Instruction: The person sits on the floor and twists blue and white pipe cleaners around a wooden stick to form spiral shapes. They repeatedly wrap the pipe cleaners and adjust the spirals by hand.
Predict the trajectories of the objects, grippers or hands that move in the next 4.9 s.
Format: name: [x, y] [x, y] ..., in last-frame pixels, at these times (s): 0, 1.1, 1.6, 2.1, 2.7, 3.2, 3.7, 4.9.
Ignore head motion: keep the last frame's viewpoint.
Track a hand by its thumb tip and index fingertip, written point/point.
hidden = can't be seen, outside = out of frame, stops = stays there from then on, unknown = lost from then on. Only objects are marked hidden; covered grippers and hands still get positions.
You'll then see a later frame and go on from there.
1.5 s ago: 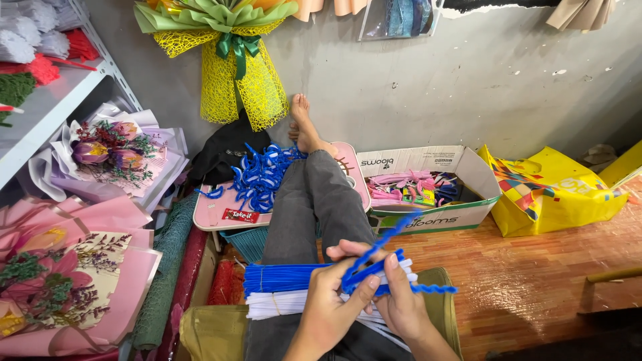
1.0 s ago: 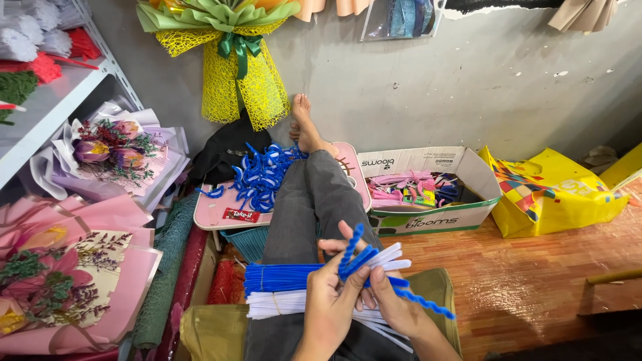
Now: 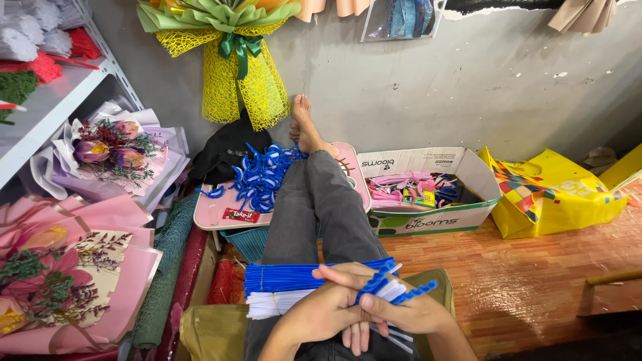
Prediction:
blue and white pipe cleaner petal: [381, 288] [390, 282] [390, 278] [394, 278] [401, 275] stops
left hand: [374, 309]/[385, 329] [386, 278]/[388, 297] [389, 286]/[389, 289] [382, 275]/[372, 291] [394, 294]/[370, 286] [387, 282]/[369, 294] [392, 290]/[382, 269] [381, 274]/[378, 276]
right hand: [365, 300]/[322, 273] [387, 266]/[343, 245] [393, 260]/[349, 243] [406, 255]/[360, 235] [417, 248]/[370, 231] [418, 250]/[371, 232] [419, 244]/[375, 227] [421, 260]/[365, 220]

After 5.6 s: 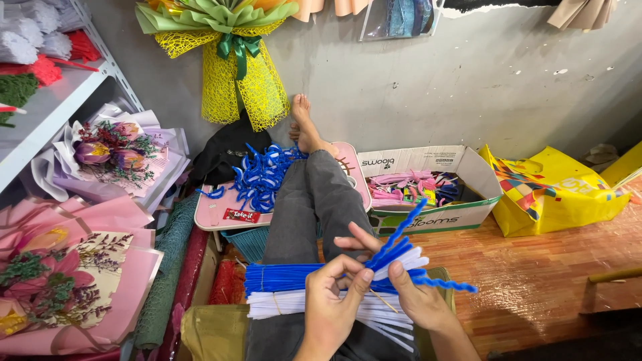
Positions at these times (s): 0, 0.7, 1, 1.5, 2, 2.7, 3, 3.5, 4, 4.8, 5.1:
blue and white pipe cleaner petal: [389, 269] [386, 266] [394, 268] [382, 264] [396, 275] [404, 272] [406, 271] [406, 272] [377, 294] [375, 299] [377, 301]
left hand: [372, 268]/[369, 279] [367, 264]/[368, 275] [377, 270]/[370, 280] [372, 265]/[370, 274] [384, 283]/[376, 291] [391, 279]/[395, 282] [386, 285]/[380, 272] [390, 284]/[400, 276] [379, 277]/[382, 300] [376, 277]/[381, 301] [381, 282]/[378, 296]
right hand: [396, 266]/[352, 227] [395, 260]/[352, 228] [390, 258]/[351, 238] [395, 260]/[350, 230] [388, 270]/[349, 237] [398, 258]/[355, 238] [405, 250]/[361, 232] [417, 249]/[378, 220] [388, 275]/[352, 243] [388, 287]/[352, 238] [390, 290]/[357, 242]

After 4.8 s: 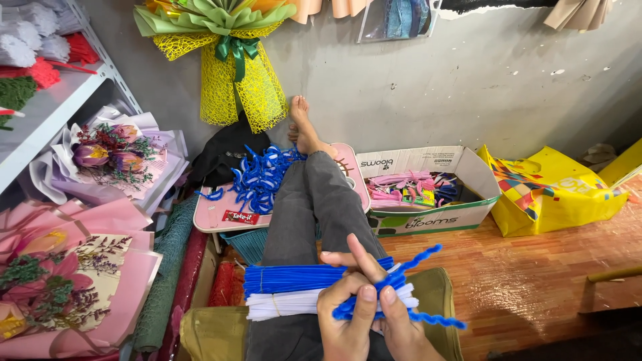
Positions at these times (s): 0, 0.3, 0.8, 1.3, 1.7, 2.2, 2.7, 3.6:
blue and white pipe cleaner petal: [373, 301] [376, 303] [369, 308] [355, 314] [351, 313] [368, 311] [369, 311] [354, 309]
left hand: [374, 279]/[379, 303] [379, 284]/[377, 298] [373, 281]/[376, 305] [358, 291]/[359, 311] [352, 291]/[354, 312] [379, 289]/[372, 312] [381, 286]/[382, 310] [365, 280]/[376, 289]
right hand: [386, 289]/[350, 240] [388, 292]/[355, 244] [390, 303]/[358, 258] [380, 311]/[378, 308] [393, 317]/[356, 269] [392, 298]/[356, 256] [409, 280]/[371, 240] [386, 291]/[352, 261]

